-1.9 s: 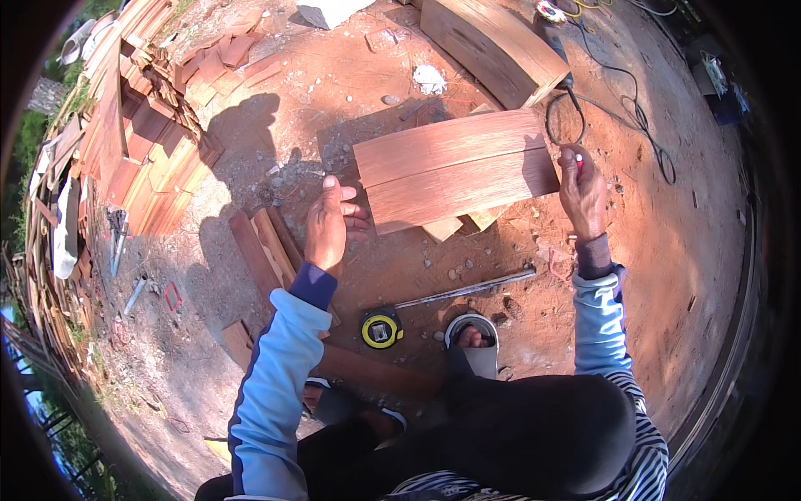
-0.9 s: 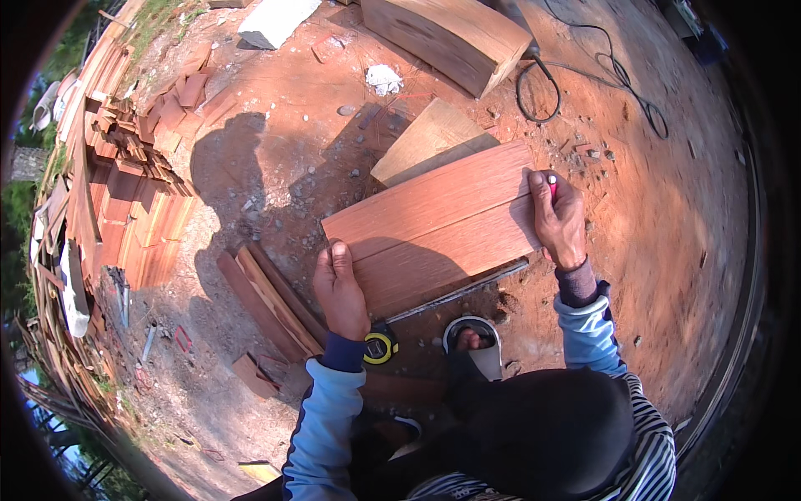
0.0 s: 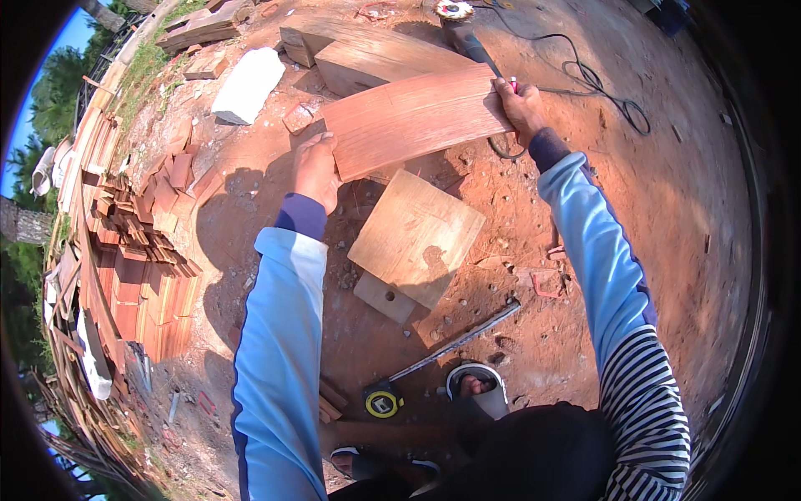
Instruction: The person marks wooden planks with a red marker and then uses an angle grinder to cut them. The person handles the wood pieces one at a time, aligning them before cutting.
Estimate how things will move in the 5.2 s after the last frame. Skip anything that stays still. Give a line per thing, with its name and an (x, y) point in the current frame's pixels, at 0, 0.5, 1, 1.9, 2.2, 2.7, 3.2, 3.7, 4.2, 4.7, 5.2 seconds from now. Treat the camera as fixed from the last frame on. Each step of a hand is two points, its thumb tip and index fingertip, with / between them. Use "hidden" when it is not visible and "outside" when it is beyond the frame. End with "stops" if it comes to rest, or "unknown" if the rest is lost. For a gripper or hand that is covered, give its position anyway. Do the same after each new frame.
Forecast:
reddish wooden plank: (411, 100) (438, 81) (434, 70) stops
reddish wooden plank: (422, 135) (442, 111) (452, 104) (454, 111) (422, 181) (415, 199) (413, 212) (411, 219) stops
darker plank with jagged end: (264, 383) (264, 383) (264, 383) (264, 383) (264, 383) (264, 383) (259, 391) (260, 390) (231, 400) (284, 406) (327, 391)
red marker with white tip: (514, 85) (528, 79) (575, 155) (564, 123) (548, 157) (545, 193) (540, 189) (554, 235) (421, 350) (437, 335) (489, 323)
left hand: (330, 135)/(344, 130) (374, 102)/(378, 96) (278, 231)/(278, 221) (267, 358)/(263, 360) (271, 360)/(261, 359) (273, 366)/(260, 363) (280, 364)/(261, 368) (286, 371)/(273, 378) (252, 343)/(246, 333) (274, 376)/(265, 329) (274, 360)/(255, 339)
right hand: (495, 78)/(493, 93) (511, 70)/(511, 83) (561, 144)/(552, 151) (542, 117)/(539, 122) (522, 155)/(515, 163) (521, 189)/(520, 196) (517, 184)/(514, 192) (550, 204)/(536, 211) (396, 353)/(393, 343) (407, 344)/(405, 323) (460, 315)/(459, 283)

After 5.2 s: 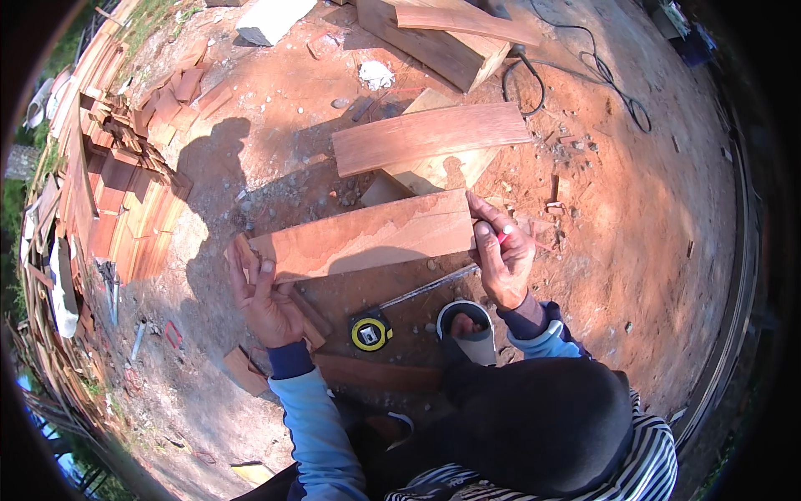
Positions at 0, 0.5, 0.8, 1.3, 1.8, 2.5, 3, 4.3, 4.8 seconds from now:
darker plank with jagged end: (360, 238) (386, 202) (392, 215) (414, 207) (445, 185) (448, 180) (451, 178) stops
red marker with white tip: (503, 235) (534, 176) (529, 194) (538, 211) (556, 204) (558, 200) (549, 187) stops
left hand: (264, 264)/(245, 243) (280, 257)/(287, 259) (288, 244)/(293, 254) (312, 230)/(318, 237) (343, 206)/(347, 215) (346, 200)/(348, 211) (339, 186)/(337, 178) (338, 167)/(349, 176) (335, 167)/(346, 174)
right hand: (476, 223)/(476, 193) (502, 157)/(505, 174) (507, 175)/(501, 194) (515, 198)/(509, 186) (535, 187)/(531, 176) (537, 182)/(533, 174) (535, 173)/(533, 154) (532, 165)/(524, 150) (530, 166)/(523, 150)

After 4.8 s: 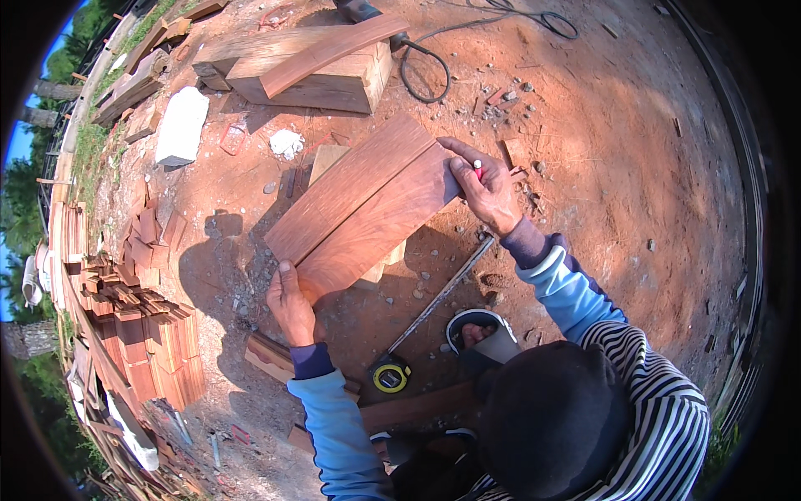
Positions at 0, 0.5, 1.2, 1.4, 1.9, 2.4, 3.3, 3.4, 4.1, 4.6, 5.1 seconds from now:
red marker with white tip: (478, 172) (475, 173) (492, 166) (487, 170) (482, 169) (483, 169) (482, 168) (482, 169) (484, 166) (517, 166) (445, 309)
left hand: (282, 261)/(298, 258) (281, 262)/(295, 258) (281, 264)/(292, 259) (286, 263)/(292, 257) (288, 262)/(294, 254) (290, 262)/(296, 256) (291, 260)/(280, 249) (291, 261)/(273, 249) (293, 261)/(273, 250) (276, 303)/(282, 295) (421, 381)/(386, 357)
right hand: (454, 163)/(441, 147) (455, 163)/(442, 144) (468, 154)/(457, 142) (465, 158)/(450, 146) (460, 159)/(444, 147) (458, 158)/(441, 146) (458, 158)/(443, 141) (457, 159)/(441, 145) (460, 153)/(446, 141) (493, 149)/(480, 151) (429, 314)/(427, 312)

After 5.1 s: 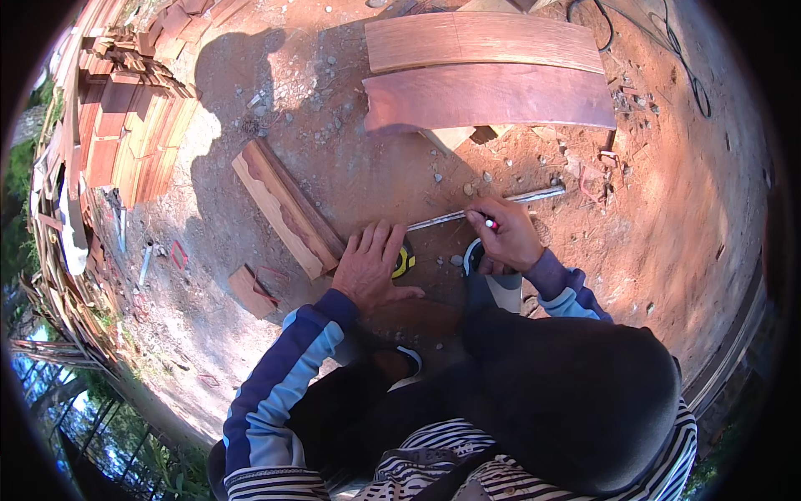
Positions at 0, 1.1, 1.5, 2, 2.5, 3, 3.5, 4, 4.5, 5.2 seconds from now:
straight brown wooden plank: (413, 316) (378, 333) (367, 195) (453, 84) (456, 78) (440, 78) (447, 75) (453, 78) (463, 78) (468, 77)
red marker with white tip: (491, 224) (408, 310) (452, 242) (495, 183) (494, 200) (495, 216) stops
left hand: (417, 282)/(398, 236) (317, 234)/(312, 223) (230, 132)/(207, 104) (397, 68)/(366, 43) (378, 121)/(352, 69) (420, 110)/(391, 57) (425, 113)/(403, 76) (431, 137)/(414, 117) (423, 134)/(412, 117) (362, 102)/(376, 103)
right hand: (472, 218)/(471, 216) (415, 324)/(405, 314) (423, 253)/(421, 240) (461, 170)/(460, 167) (466, 190)/(464, 183) (463, 206)/(453, 186) (465, 205)/(461, 193) (467, 203)/(456, 187) (468, 200)/(462, 182) (470, 204)/(465, 188)

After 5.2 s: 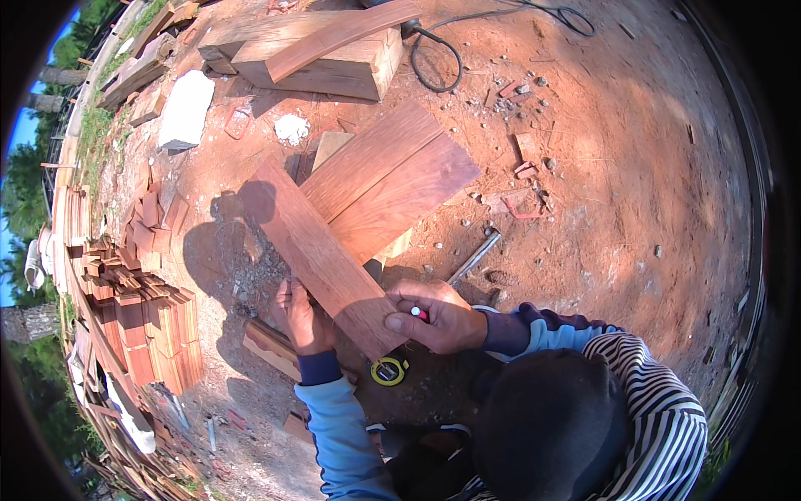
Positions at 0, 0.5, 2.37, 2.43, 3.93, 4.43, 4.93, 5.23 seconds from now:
red marker with white tip: (421, 314) (420, 315) (411, 318) (411, 313) (404, 291) (408, 290) stops
left hand: (296, 277)/(307, 270) (298, 275)/(303, 267) (282, 282)/(276, 276) (279, 280)/(267, 275) (343, 257)/(295, 207) stops
right hand: (391, 325)/(387, 310) (391, 324)/(387, 311) (385, 324)/(383, 316) (382, 322)/(379, 315) (379, 297)/(374, 289) (381, 296)/(374, 288) stops

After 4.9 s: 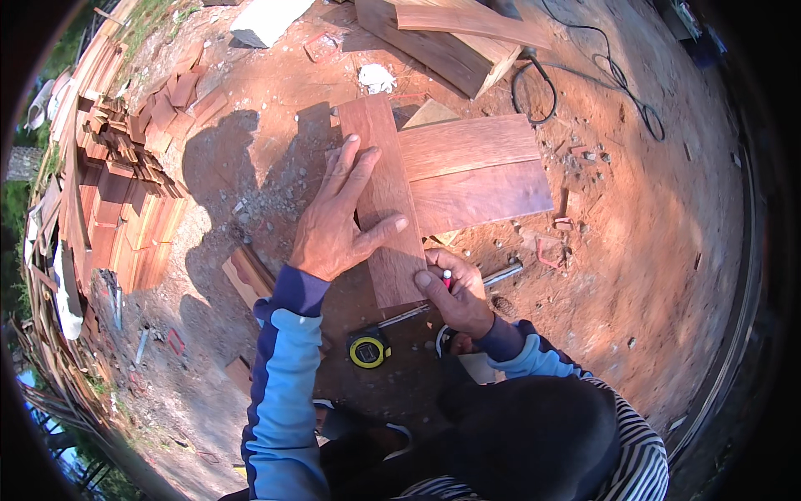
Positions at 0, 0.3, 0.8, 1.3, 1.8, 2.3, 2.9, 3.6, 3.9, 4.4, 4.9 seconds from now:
straight brown wooden plank: (384, 200) (385, 200) (383, 200) (383, 200) (383, 200) (385, 201) (384, 201) (383, 202) (384, 201) (383, 201) (370, 211)
red marker with white tip: (447, 281) (448, 279) (447, 279) (466, 279) (451, 280) (470, 231) (448, 191) (470, 231) (449, 194) (451, 248) (431, 289)
right hand: (420, 275)/(410, 264) (420, 276)/(410, 262) (418, 277)/(409, 263) (443, 266)/(433, 266) (427, 270)/(423, 274) (489, 202)/(461, 205) (427, 187)/(438, 187) (448, 230)/(451, 225) (432, 192)/(439, 187) (433, 247)/(438, 246) (400, 296)/(395, 296)

